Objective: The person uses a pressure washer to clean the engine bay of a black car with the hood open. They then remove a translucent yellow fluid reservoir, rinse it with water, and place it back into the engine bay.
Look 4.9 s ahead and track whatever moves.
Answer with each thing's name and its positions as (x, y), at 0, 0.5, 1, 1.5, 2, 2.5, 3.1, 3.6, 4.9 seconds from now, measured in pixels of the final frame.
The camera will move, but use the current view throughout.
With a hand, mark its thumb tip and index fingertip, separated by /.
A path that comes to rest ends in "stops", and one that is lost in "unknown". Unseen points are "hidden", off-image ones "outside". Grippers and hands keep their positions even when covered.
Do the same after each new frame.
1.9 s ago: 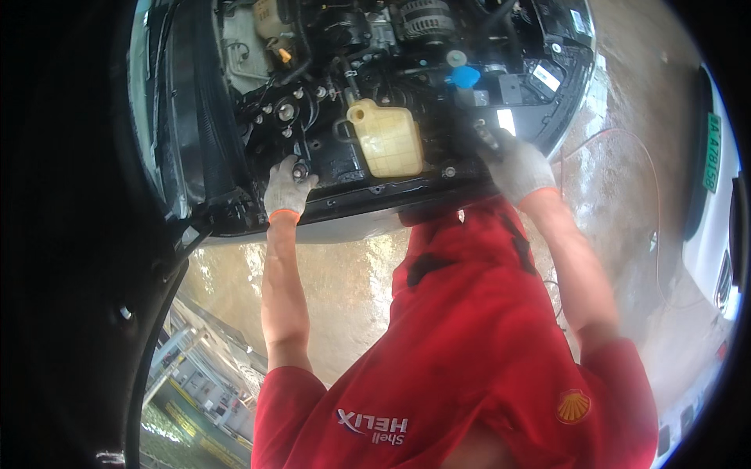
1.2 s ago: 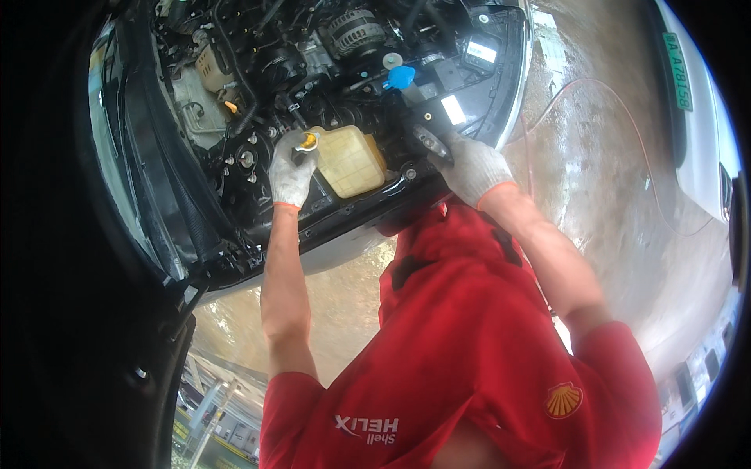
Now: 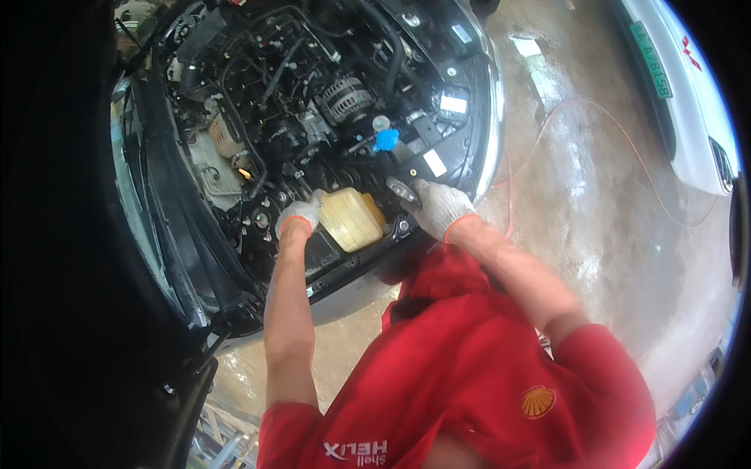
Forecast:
metal spray gun with red hose: (402, 191) (397, 174) (390, 169) (396, 173) (398, 171) (396, 172) (376, 182) (369, 186) (299, 177)
left hand: (320, 190)/(304, 213) (314, 192)/(312, 219) (317, 194)/(309, 221) (308, 197)/(305, 223) (303, 198)/(304, 221) (309, 208)/(302, 227) (305, 222)/(296, 213) (306, 176)/(303, 185) (283, 187)/(282, 176)
right hand: (406, 203)/(417, 198) (401, 185)/(410, 179) (394, 179)/(405, 176) (401, 182)/(411, 183) (405, 180)/(413, 181) (403, 181)/(412, 182) (389, 192)/(396, 190) (390, 195)/(393, 190) (305, 192)/(315, 184)

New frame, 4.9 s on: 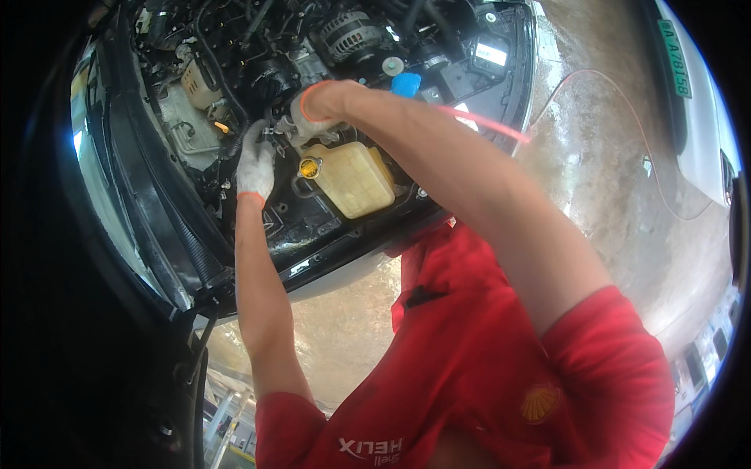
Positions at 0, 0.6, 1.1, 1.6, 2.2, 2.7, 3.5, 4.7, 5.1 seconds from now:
black rubber coolant hose with clamp: (269, 120) (273, 136) (279, 143) hidden hidden hidden hidden hidden hidden
left hand: (270, 141)/(267, 128) (282, 139)/(273, 127) (301, 154)/(282, 131) (300, 157)/(282, 140) (303, 149)/(280, 133) (306, 154)/(277, 139) stops
right hand: (297, 148)/(309, 136) (304, 144)/(321, 124) (311, 143)/(327, 129) (324, 136)/(338, 120) (334, 134)/(340, 115) (323, 135)/(321, 121) (323, 143)/(322, 128) stops

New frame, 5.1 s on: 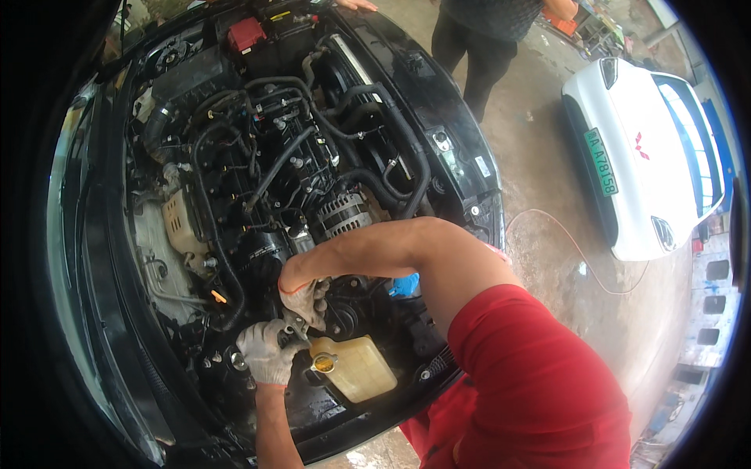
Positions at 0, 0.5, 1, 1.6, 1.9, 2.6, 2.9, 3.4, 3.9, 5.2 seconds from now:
black rubber coolant hose with clamp: hidden (279, 317) (269, 310) (271, 309) (262, 300) (260, 290) (263, 286) (264, 286) (264, 285) (259, 290)
left hand: (311, 342)/(281, 324) (293, 362)/(288, 340) (285, 352)/(270, 329) (273, 332)/(267, 330) (256, 324)/(244, 309) (249, 302)/(243, 294) (249, 302)/(248, 285) stops

